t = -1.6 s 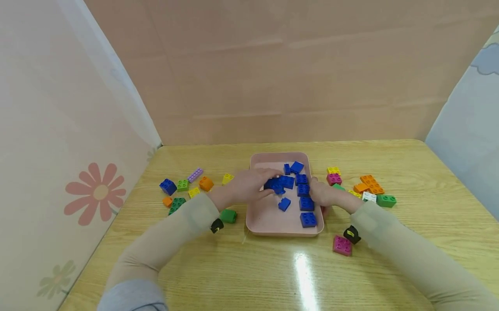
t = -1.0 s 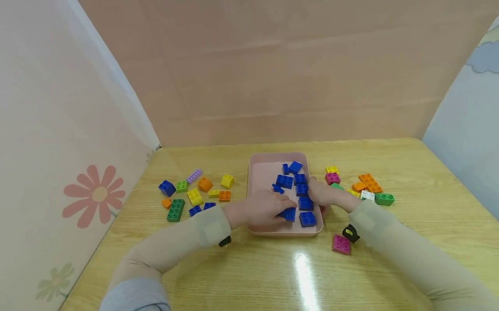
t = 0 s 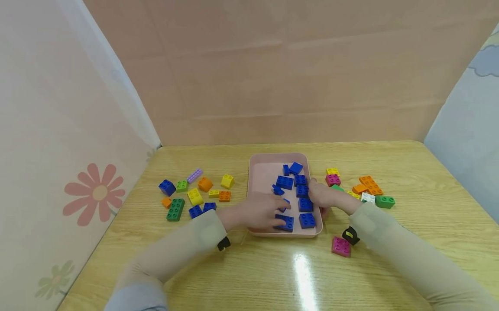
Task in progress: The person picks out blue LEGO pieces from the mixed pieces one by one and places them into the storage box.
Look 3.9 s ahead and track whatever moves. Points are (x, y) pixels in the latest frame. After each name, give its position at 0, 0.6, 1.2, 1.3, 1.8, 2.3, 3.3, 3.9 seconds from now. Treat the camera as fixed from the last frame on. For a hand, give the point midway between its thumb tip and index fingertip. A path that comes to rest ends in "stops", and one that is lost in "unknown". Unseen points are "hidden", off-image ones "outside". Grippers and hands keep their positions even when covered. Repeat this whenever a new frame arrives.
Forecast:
blue square brick: (210, 207) (210, 207) (210, 207) (210, 207) (209, 208) (210, 207) (239, 183) (257, 169)
left hand: (293, 220) (251, 199) (218, 204) (218, 208) (215, 211) (216, 210) (246, 185) (266, 170)

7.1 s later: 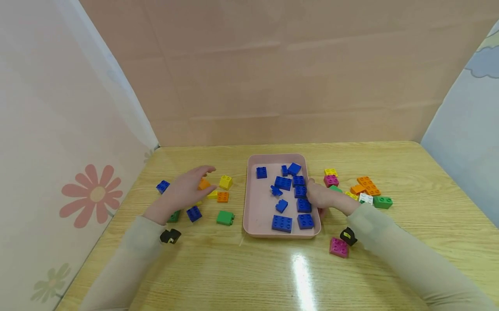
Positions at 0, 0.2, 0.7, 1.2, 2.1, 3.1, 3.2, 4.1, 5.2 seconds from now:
blue square brick: (194, 213) (194, 213) (194, 213) (195, 214) (200, 209) (248, 178) (252, 177) (260, 183) (261, 187)
left hand: (218, 180) (207, 189) (201, 208) (201, 214) (205, 211) (255, 181) (259, 181) (268, 187) (269, 190)

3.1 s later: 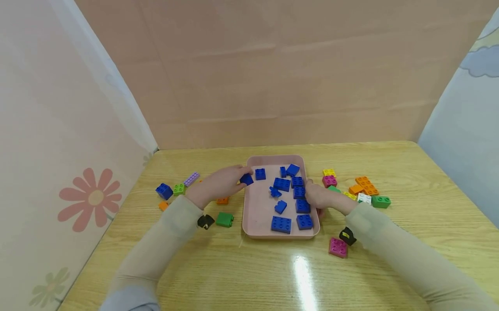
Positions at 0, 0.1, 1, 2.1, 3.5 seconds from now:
blue square brick: (246, 180) (251, 179) (259, 185) stops
left hand: (254, 183) (258, 182) (267, 188) (268, 191) (165, 183)

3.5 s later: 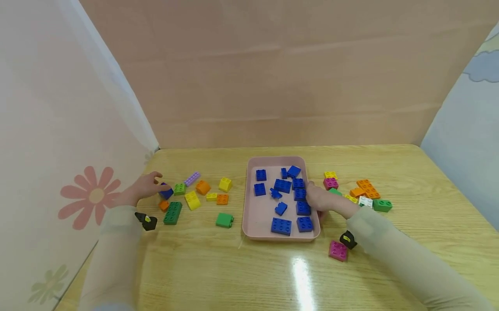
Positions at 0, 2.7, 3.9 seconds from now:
blue curved brick: (165, 191) (257, 201) (257, 205)
left hand: (165, 183) (265, 203) (266, 207)

